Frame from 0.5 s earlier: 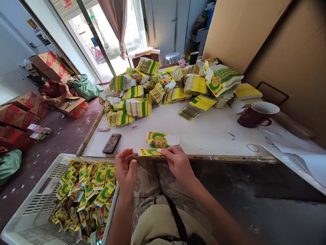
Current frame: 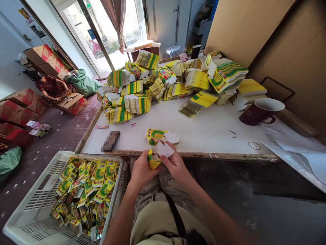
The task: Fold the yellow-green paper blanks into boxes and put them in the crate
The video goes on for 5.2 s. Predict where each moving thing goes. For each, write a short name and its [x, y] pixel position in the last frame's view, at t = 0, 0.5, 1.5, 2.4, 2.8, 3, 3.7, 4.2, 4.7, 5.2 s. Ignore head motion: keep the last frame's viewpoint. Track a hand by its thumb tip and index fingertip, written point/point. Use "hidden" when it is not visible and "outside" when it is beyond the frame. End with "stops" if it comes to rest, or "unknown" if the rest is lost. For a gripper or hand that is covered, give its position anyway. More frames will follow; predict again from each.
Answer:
yellow-green paper box blank: [159, 135] [159, 135] [159, 135] [157, 136] [158, 137] [158, 136] [159, 134] [138, 156] [133, 160] [146, 154]
left hand: [161, 168]/[152, 154] [161, 171]/[156, 154] [152, 169]/[149, 157] [112, 166]/[106, 159] [134, 165]/[132, 156] [139, 166]/[138, 157] [148, 168]/[147, 159] [131, 154]/[135, 144] [127, 153]/[134, 152] [140, 153]/[144, 151]
right hand: [161, 155]/[159, 143] [158, 156]/[148, 158] [154, 165]/[148, 164] [161, 143]/[160, 137] [164, 142]/[163, 137] [164, 142]/[164, 135] [168, 141]/[165, 134] [146, 165]/[149, 154] [140, 175]/[142, 161] [148, 163]/[152, 156]

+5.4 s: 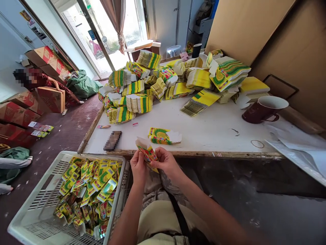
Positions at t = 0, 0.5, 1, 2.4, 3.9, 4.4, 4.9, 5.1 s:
yellow-green paper box blank: [148, 154] [148, 152] [151, 158] [154, 157] hidden hidden hidden hidden
yellow-green paper box blank: [164, 135] [164, 135] [164, 135] [164, 135] [159, 133] [132, 157] [139, 156] [140, 153]
left hand: [143, 152]/[146, 152] [140, 150]/[142, 149] [161, 168]/[150, 148] [156, 165]/[152, 153] [149, 166]/[146, 153] [124, 153]/[135, 152] unknown
right hand: [149, 163]/[154, 158] [153, 158]/[153, 158] [159, 162]/[152, 159] [159, 160]/[154, 158] [166, 141]/[164, 131] [140, 177]/[141, 160] [144, 171]/[143, 167] [149, 162]/[147, 162]

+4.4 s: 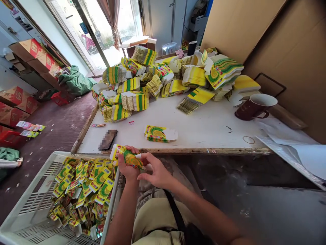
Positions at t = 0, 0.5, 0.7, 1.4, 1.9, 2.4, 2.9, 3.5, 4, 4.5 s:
yellow-green paper box blank: [128, 157] [135, 155] [136, 152] [147, 155] [155, 161] [153, 160] [146, 162] [149, 156] [154, 157] hidden
right hand: [136, 176]/[137, 159] [141, 170]/[139, 166] [145, 160]/[143, 161] [153, 157]/[147, 154] [151, 152]/[146, 146] [149, 160]/[146, 144] [149, 163]/[140, 151] [153, 160]/[148, 155] [153, 165]/[149, 153] [162, 140]/[159, 134]

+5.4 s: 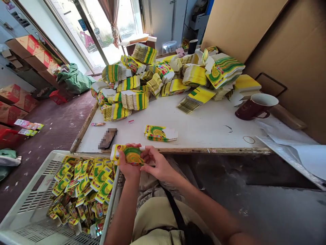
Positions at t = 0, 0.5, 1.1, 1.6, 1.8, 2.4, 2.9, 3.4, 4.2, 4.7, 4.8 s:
yellow-green paper box blank: [128, 154] [142, 150] [140, 154] [145, 155] [145, 164] [155, 167] [149, 159] [146, 161] hidden hidden hidden
yellow-green paper box blank: [159, 133] [159, 133] [159, 133] [159, 133] [159, 133] [159, 133] [159, 133] [159, 133] [156, 134] [122, 159] [117, 160]
left hand: [121, 151]/[130, 147] [133, 154]/[138, 145] [136, 153]/[139, 152] [132, 156]/[132, 148] [153, 175]/[144, 149] [160, 176]/[157, 159] [149, 170]/[146, 157] [149, 169]/[145, 156] [108, 185]/[101, 175] [116, 157]/[129, 150] [111, 157]/[125, 154]
right hand: [139, 170]/[139, 154] [145, 159]/[145, 150] [145, 156]/[144, 155] [157, 156]/[153, 156] [158, 163]/[151, 163] [153, 160]/[148, 154] [155, 161]/[152, 149] [153, 167]/[151, 162] [165, 139]/[164, 132] [130, 173]/[136, 153] [126, 177]/[132, 157]

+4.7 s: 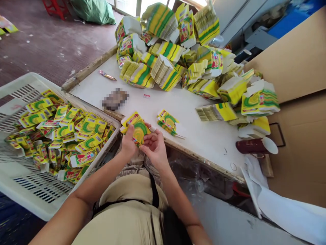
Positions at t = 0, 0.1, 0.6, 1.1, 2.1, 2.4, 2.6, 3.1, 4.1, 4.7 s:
yellow-green paper box blank: [136, 128] [130, 126] [128, 128] [135, 132] [142, 145] [138, 144] [138, 145] [137, 146] hidden hidden
yellow-green paper box blank: [169, 122] [169, 122] [169, 122] [169, 122] [169, 122] [169, 122] [169, 122] [169, 122] [170, 121] [130, 135]
left hand: [132, 123]/[143, 122] [126, 119]/[138, 124] [134, 127]/[130, 127] [122, 126]/[129, 121] [138, 154]/[141, 135] [134, 150]/[136, 139] [137, 152]/[137, 140] [136, 152]/[137, 139] [121, 145]/[120, 135] [129, 128]/[136, 130]
right hand: [138, 146]/[149, 129] [133, 148]/[143, 131] [133, 143]/[132, 141] [146, 139]/[142, 137] [140, 149]/[141, 134] [141, 149]/[143, 133] [143, 152]/[138, 144] [141, 154]/[138, 147] [172, 130]/[178, 122] [135, 154]/[139, 137]

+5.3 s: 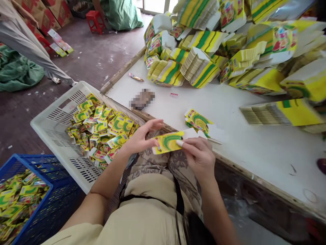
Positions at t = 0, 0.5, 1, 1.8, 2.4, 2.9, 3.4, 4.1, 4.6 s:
yellow-green paper box blank: [172, 142] [177, 155] [171, 151] [169, 149] hidden hidden hidden hidden hidden
yellow-green paper box blank: [201, 123] [201, 123] [201, 123] [201, 123] [198, 121] [184, 129] [158, 135] [178, 139] [178, 148]
left hand: [165, 147]/[167, 125] [171, 166]/[176, 145] [172, 164]/[174, 142] [169, 158]/[169, 143] [129, 144]/[124, 130] [177, 156]/[177, 137] [163, 130]/[165, 129] [167, 141]/[161, 120] [177, 162]/[176, 136]
right hand: [181, 146]/[175, 145] [181, 149]/[175, 135] [171, 153]/[171, 137] [171, 154]/[172, 149] [203, 131]/[206, 130] [184, 138]/[199, 134] [160, 158]/[163, 146] [184, 145]/[182, 142] [183, 150]/[197, 132]

